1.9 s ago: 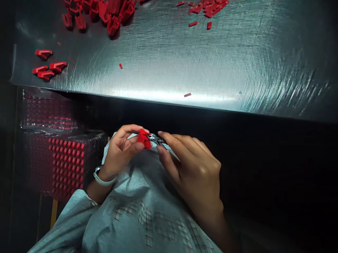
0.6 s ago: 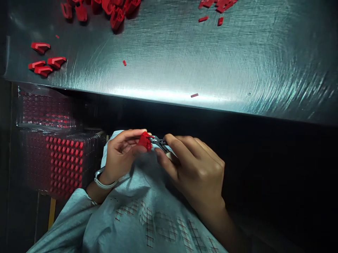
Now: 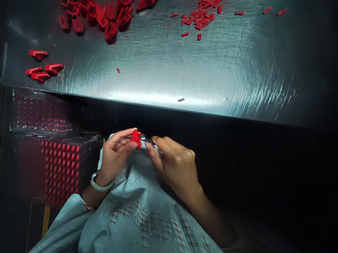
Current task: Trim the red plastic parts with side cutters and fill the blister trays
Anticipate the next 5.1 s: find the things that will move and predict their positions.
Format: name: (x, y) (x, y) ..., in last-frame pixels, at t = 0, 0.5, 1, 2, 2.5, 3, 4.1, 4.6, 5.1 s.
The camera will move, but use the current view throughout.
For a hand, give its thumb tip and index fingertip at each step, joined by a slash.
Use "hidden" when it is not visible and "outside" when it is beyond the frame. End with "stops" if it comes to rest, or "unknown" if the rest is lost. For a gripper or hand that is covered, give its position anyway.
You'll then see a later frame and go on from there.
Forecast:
side cutters: (149, 142) (152, 136) (145, 136) (151, 131) (180, 142) (179, 141) (172, 133) (176, 136) (183, 135)
red plastic part: (136, 138) (107, 126) (21, 73) (17, 69) stops
red plastic part: hidden hidden hidden (100, 57) hidden (185, 112) (167, 114) (169, 120) (187, 123)
left hand: (137, 142)/(135, 130) (110, 127)/(106, 120) (26, 77)/(33, 72) (101, 67)/(108, 66) (162, 109)/(165, 108) (169, 118)/(160, 118) (158, 120)/(157, 105) (161, 132)/(165, 111) (171, 117)/(167, 120)
right hand: (147, 142)/(148, 144) (141, 138)/(148, 149) (140, 136)/(143, 142) (149, 130)/(145, 142) (191, 135)/(162, 159) (200, 133)/(167, 164) (188, 123)/(177, 159) (185, 121)/(160, 154) (183, 141)/(176, 127)

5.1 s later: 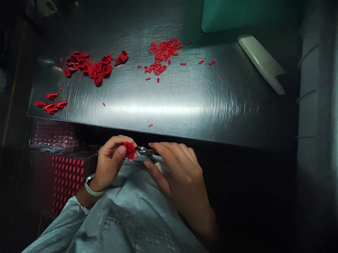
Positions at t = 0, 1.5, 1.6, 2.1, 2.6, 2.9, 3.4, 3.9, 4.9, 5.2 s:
side cutters: (148, 154) (143, 154) (144, 153) (142, 142) (144, 145) (150, 148) (141, 152) (140, 147) (143, 164) (137, 164)
red plastic part: (129, 150) (122, 152) (122, 151) (120, 152) (52, 100) (60, 96) stops
red plastic part: hidden hidden hidden hidden hidden hidden (88, 74) (119, 138) (124, 149) (121, 156)
left hand: (127, 144)/(132, 144) (123, 146)/(129, 146) (124, 145)/(130, 144) (128, 155)/(128, 152) (66, 102)/(66, 97) (70, 99)/(69, 89) (89, 77)/(91, 71) (120, 138)/(127, 134) (133, 167)/(129, 129) (123, 162)/(123, 149)
right hand: (145, 159)/(146, 147) (136, 153)/(142, 151) (137, 152)/(141, 150) (121, 151)/(134, 155) (129, 149)/(135, 157) (134, 152)/(139, 158) (129, 153)/(135, 162) (141, 146)/(135, 155) (143, 159)/(134, 179) (139, 163)/(131, 176)

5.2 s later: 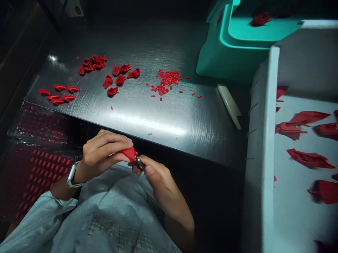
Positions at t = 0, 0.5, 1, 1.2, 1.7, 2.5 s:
side cutters: (139, 163) (144, 158) (144, 158) (144, 158) (144, 158) (139, 152)
red plastic part: (129, 154) (129, 157) (129, 156) (130, 156) (131, 156) (123, 149)
left hand: (130, 159)/(133, 147) (128, 152)/(134, 153) (130, 155)/(134, 153) (131, 155)/(135, 152) (132, 155)/(134, 154) (125, 144)/(125, 149)
right hand: (145, 161)/(131, 174) (140, 159)/(143, 147) (140, 157)/(142, 147) (139, 157)/(142, 148) (141, 158)/(141, 152) (137, 152)/(135, 164)

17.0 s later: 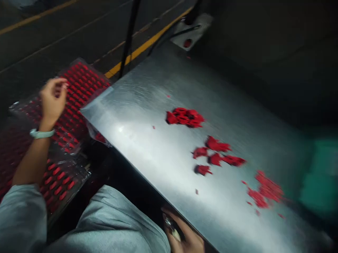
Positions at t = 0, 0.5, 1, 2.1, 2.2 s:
side cutters: hidden (164, 227) outside outside outside
red plastic part: (171, 118) (171, 118) (175, 128) outside outside
left hand: (70, 87)/(71, 84) (178, 141)/(189, 131) (182, 139)/(178, 132) outside outside

